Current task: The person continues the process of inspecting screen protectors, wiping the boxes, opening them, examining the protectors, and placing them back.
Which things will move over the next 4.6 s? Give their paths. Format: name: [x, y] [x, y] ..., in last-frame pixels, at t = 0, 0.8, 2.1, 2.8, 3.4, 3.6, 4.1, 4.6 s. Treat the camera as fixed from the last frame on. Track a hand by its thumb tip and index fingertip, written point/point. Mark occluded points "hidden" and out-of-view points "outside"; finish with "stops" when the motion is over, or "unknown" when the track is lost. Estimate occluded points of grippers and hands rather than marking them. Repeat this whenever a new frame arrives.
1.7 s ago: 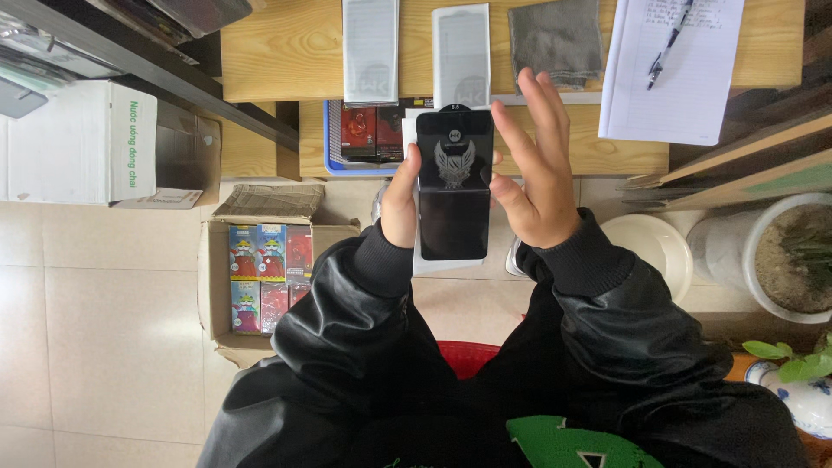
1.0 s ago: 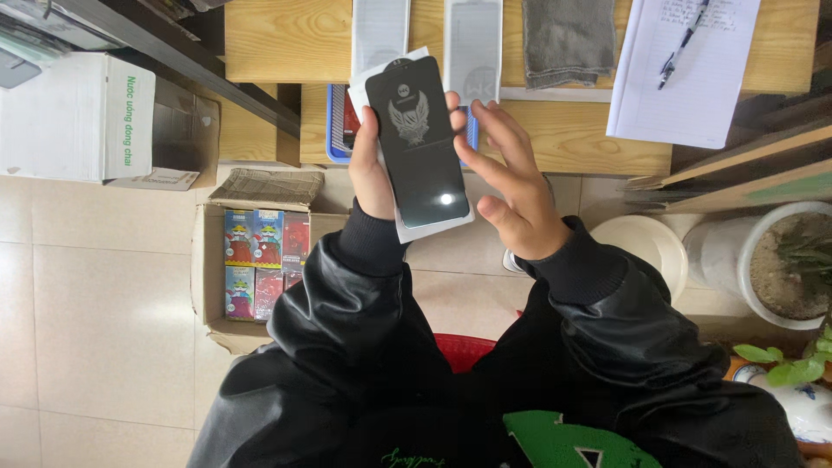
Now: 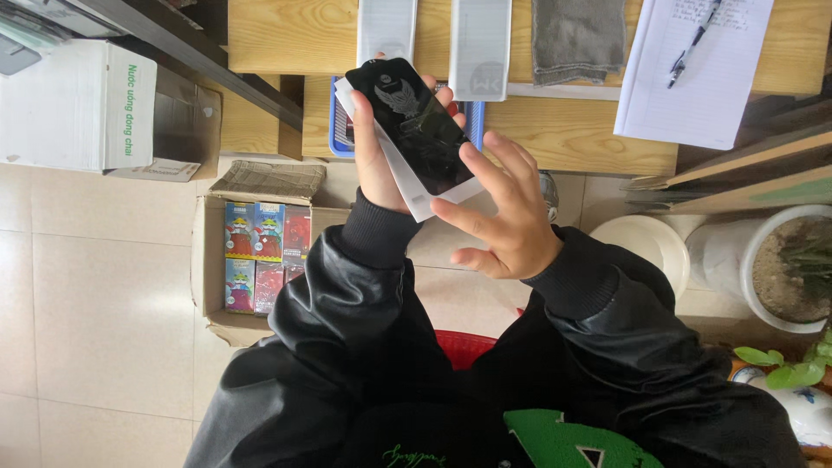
black screen protector with eagle logo: [411, 125] [392, 124] [464, 147] [498, 161] [528, 164] [552, 155] [551, 165] [546, 163]
white paper sleeve: [407, 140] [398, 144] [443, 155] [475, 164] [475, 164] [455, 156] stops
left hand: [354, 99]/[415, 85] [330, 101]/[382, 73] [461, 142]/[447, 81] [520, 220]/[496, 105] [514, 200]/[495, 104] [493, 161]/[462, 93] [494, 160]/[465, 95] [490, 151]/[458, 97]
right hand: [460, 269]/[432, 211] [475, 238]/[456, 176] [493, 231]/[459, 177] [540, 183]/[521, 118] [565, 133]/[548, 78] [611, 112]/[561, 73] [611, 135]/[543, 87] [601, 135]/[538, 92]

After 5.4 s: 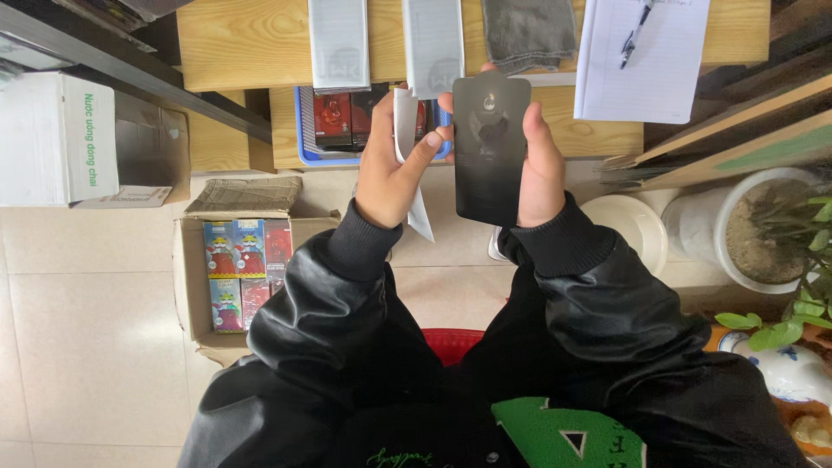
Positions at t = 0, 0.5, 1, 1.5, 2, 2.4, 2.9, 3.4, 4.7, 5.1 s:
black screen protector with eagle logo: [491, 149] [490, 150] [492, 153] [493, 156] [492, 157] [487, 153] [489, 150] [470, 148] [425, 154] [425, 157]
white paper sleeve: [408, 157] [410, 158] [410, 159] [412, 161] [413, 162] [412, 160] [402, 154] [444, 161] [404, 185] [405, 187]
left hand: [438, 139]/[412, 102] [439, 139]/[421, 104] [436, 141]/[414, 99] [435, 147]/[416, 96] [435, 147]/[417, 96] [433, 139]/[419, 97] [432, 142]/[398, 90] [481, 176]/[449, 106] [384, 171]/[449, 136] [382, 170]/[446, 135]
right hand: [538, 109]/[484, 78] [538, 104]/[491, 71] [539, 109]/[492, 69] [539, 118]/[487, 80] [537, 111]/[485, 80] [530, 104]/[478, 80] [530, 110]/[485, 72] [483, 131]/[489, 75] [478, 144]/[459, 178] [475, 147]/[452, 178]

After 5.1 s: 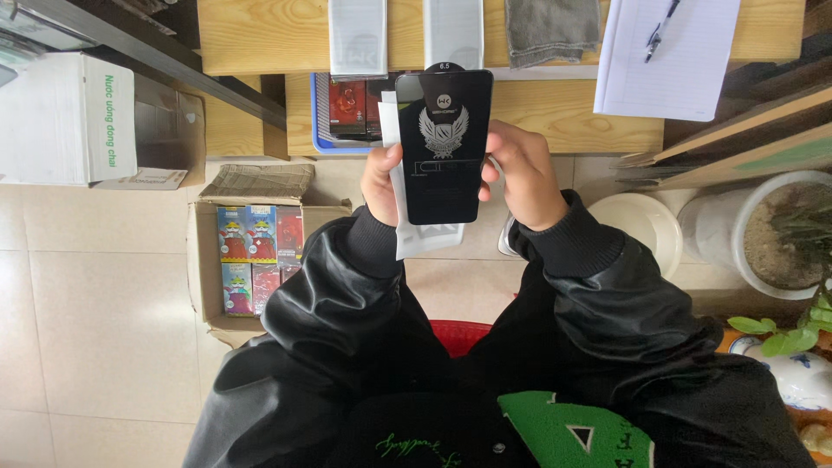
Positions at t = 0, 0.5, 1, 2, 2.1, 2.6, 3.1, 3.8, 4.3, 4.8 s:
black screen protector with eagle logo: [443, 147] [441, 142] [440, 140] [441, 142] [442, 146] [472, 145] [542, 130] [527, 141] [565, 100] [555, 98]
white paper sleeve: [421, 177] [419, 175] [419, 173] [420, 174] [422, 177] [442, 177] [462, 137] [464, 157] [461, 154] [456, 144]
left hand: [399, 159]/[465, 125] [397, 158]/[460, 125] [397, 154]/[460, 124] [397, 139]/[472, 123] [392, 142]/[470, 126] [454, 162]/[477, 119] [455, 138]/[453, 154] [456, 158]/[472, 123] [463, 144]/[454, 152] [466, 143]/[459, 147]
right hand: [493, 138]/[469, 169] [494, 136]/[471, 170] [498, 135]/[474, 168] [495, 136]/[474, 170] [494, 137]/[475, 173] [529, 131]/[531, 67] [570, 114]/[592, 39] [561, 119]/[564, 44] [644, 76]/[635, 35] [625, 70]/[619, 47]

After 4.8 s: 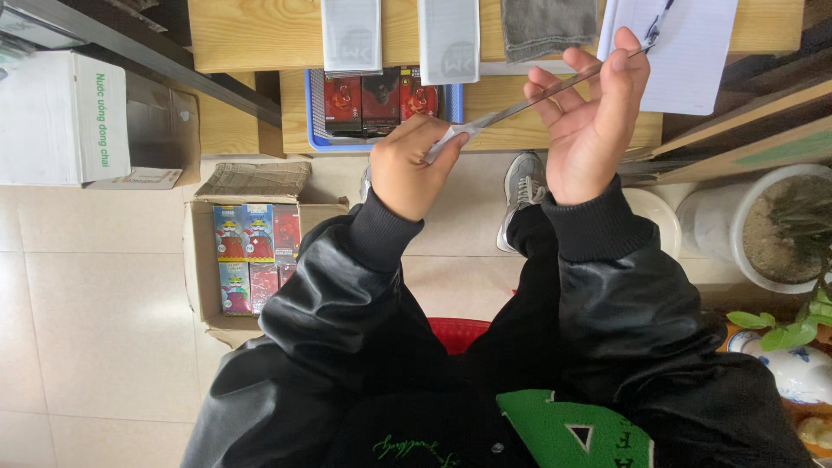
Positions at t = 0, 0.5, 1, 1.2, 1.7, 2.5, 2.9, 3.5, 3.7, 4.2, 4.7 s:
black screen protector with eagle logo: [551, 92] [545, 93] [549, 92] [549, 93] [502, 103] hidden hidden hidden hidden hidden hidden
white paper sleeve: [451, 140] [455, 139] [452, 144] [453, 144] [468, 151] [456, 176] [470, 161] [463, 167] [461, 169] [425, 148] [454, 129]
left hand: [462, 140]/[454, 144] [460, 145]/[465, 135] [461, 146]/[468, 134] [467, 147]/[471, 134] [468, 146]/[465, 155] [448, 117]/[453, 132] [477, 155]/[474, 128] [473, 146]/[470, 129] [471, 146]/[464, 132] [392, 94]/[405, 119] [436, 116]/[440, 110]
right hand: [622, 64]/[616, 40] [584, 75]/[618, 39] [594, 74]/[629, 37] [592, 74]/[626, 34] [519, 108]/[556, 37] [460, 155]/[464, 112] [482, 128]/[496, 91] [474, 138]/[476, 118] [475, 138]/[471, 126] [432, 219]/[416, 196] [447, 174]/[433, 149]

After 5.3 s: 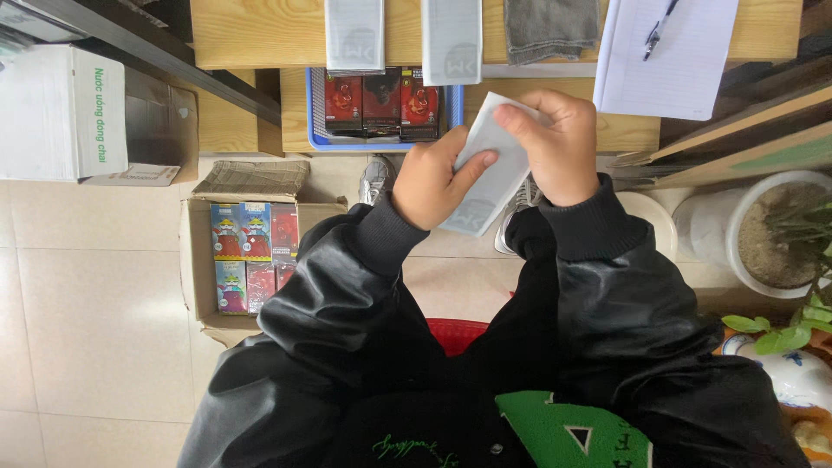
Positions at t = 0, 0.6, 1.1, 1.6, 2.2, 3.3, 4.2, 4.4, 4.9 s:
white paper sleeve: [491, 164] [460, 177] [421, 142] [391, 126] [422, 72] [356, 7] [353, 15] stops
white paper sleeve: [451, 29] [451, 29] [451, 29] [451, 29] [451, 29] [451, 29] [458, 31] [448, 41] [454, 58]
left hand: [490, 158]/[465, 168] [441, 125]/[417, 161] [378, 86]/[390, 112] [362, 60]/[358, 95] [431, 80]/[425, 80] [384, 54]/[350, 19] [434, 81]/[437, 90] [429, 98]/[420, 97] [409, 92]/[420, 64]
right hand: [495, 114]/[505, 121] [499, 114]/[510, 118] [455, 150]/[487, 176] [435, 182]/[447, 206] [455, 140]/[452, 165] [440, 168]/[441, 173] [463, 146]/[468, 147] [471, 127]/[479, 131] [470, 92]/[463, 117]

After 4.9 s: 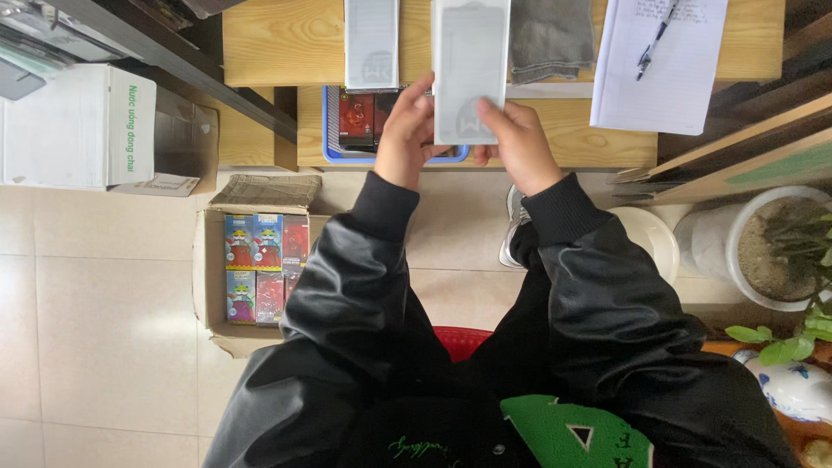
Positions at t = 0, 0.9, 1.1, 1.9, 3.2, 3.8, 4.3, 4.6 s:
white paper sleeve: [469, 69] [451, 167] [451, 174] [451, 177] [517, 246] [522, 254] [510, 230] [495, 220]
black screen protector with eagle logo: hidden hidden hidden [444, 108] [563, 151] [563, 152] [557, 143] [508, 176]
left hand: [425, 105]/[434, 83] [412, 145]/[469, 103] [397, 152]/[467, 105] [436, 163]/[477, 153] [507, 232]/[534, 240] [515, 284]/[541, 257] [495, 244]/[519, 221] [468, 182]/[510, 172]
right hand: [480, 107]/[473, 129] [464, 247]/[464, 250] [449, 250]/[462, 257] [515, 169]/[508, 165] [637, 118]/[579, 82] [636, 116]/[575, 84] [630, 90]/[577, 71] [566, 117]/[516, 100]

